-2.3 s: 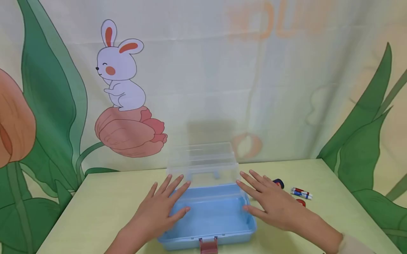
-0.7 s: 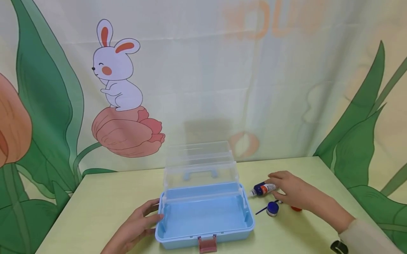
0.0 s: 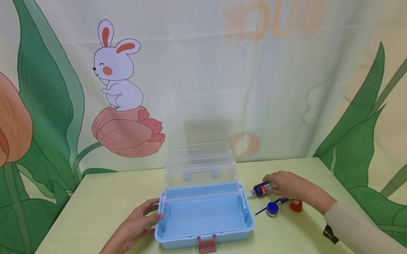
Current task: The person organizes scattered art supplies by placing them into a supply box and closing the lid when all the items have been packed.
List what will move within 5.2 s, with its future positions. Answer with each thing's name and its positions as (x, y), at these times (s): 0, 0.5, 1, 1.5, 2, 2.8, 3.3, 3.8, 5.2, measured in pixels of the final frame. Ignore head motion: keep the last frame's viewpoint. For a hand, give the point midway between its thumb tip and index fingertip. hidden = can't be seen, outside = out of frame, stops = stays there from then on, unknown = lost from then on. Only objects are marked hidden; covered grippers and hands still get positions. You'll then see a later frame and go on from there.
dark blue squeeze bottle: (265, 188) (261, 182) (258, 183) (256, 183) (256, 183) (261, 181) (262, 180) (256, 185) (226, 196)
right hand: (256, 180) (251, 178) (249, 179) (248, 179) (249, 180) (256, 178) (255, 177) (248, 181) (224, 191)

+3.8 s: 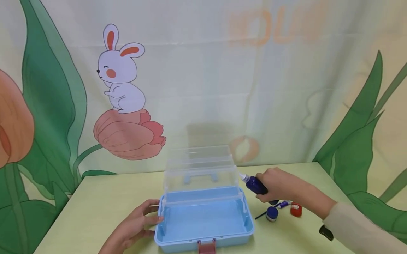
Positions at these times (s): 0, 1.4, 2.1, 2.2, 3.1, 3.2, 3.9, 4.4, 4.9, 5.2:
dark blue squeeze bottle: (258, 187) (228, 198) (219, 205) (219, 206) (217, 212) (217, 212) (226, 213) stops
right hand: (248, 184) (225, 194) (217, 201) (217, 202) (214, 209) (214, 210) (220, 196) (245, 188) (261, 190) (260, 197)

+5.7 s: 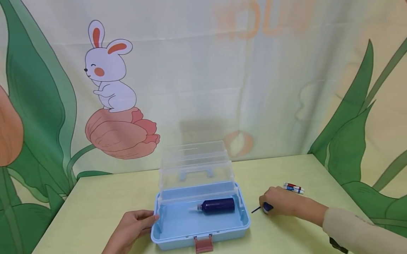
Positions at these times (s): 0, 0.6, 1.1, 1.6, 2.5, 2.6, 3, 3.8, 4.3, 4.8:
small blue paint jar: (267, 207) (265, 201) (259, 192) (254, 186) (251, 180) (250, 180) (245, 178) (235, 172) (225, 167) (220, 163)
right hand: (253, 201) (254, 196) (246, 189) (242, 182) (240, 179) (239, 179) (235, 177) (226, 170) (217, 166) (213, 163)

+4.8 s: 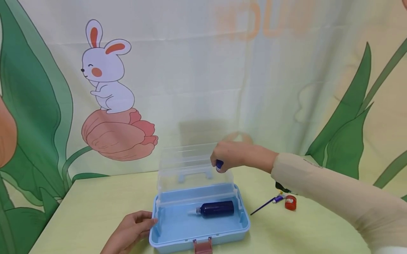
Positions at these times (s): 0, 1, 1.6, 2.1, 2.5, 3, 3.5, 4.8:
small blue paint jar: (219, 165) (217, 146) (217, 139) (214, 137) (213, 140) (212, 147) stops
right hand: (212, 164) (209, 146) (209, 140) (204, 137) (205, 139) (219, 139) (255, 173) (271, 195)

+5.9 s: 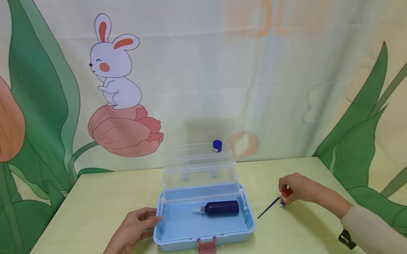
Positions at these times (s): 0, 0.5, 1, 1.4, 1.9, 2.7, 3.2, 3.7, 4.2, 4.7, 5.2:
small red paint jar: (286, 195) (277, 175) (262, 161) (254, 152) (250, 146) (236, 144) (229, 143) (227, 134) (222, 131) (211, 136) (208, 138)
right hand: (270, 191) (261, 173) (248, 160) (243, 153) (238, 147) (226, 143) (221, 143) (220, 134) (214, 130) (206, 134) (202, 137)

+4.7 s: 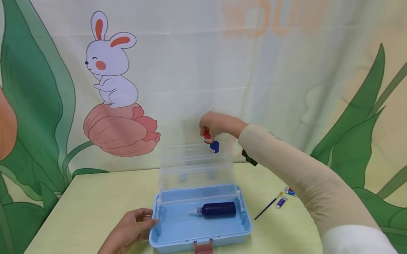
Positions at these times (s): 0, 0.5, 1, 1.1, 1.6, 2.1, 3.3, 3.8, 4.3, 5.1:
small red paint jar: (208, 136) (205, 139) (203, 144) (203, 144) (203, 148) stops
red paint tube: (294, 190) (294, 190) (294, 190) (294, 190) (294, 190) (294, 190) (294, 190) (287, 189) (285, 189) (272, 189)
right hand: (203, 134) (199, 137) (197, 142) (197, 142) (195, 139) (223, 136) (279, 185) (274, 187) (271, 186) (259, 186)

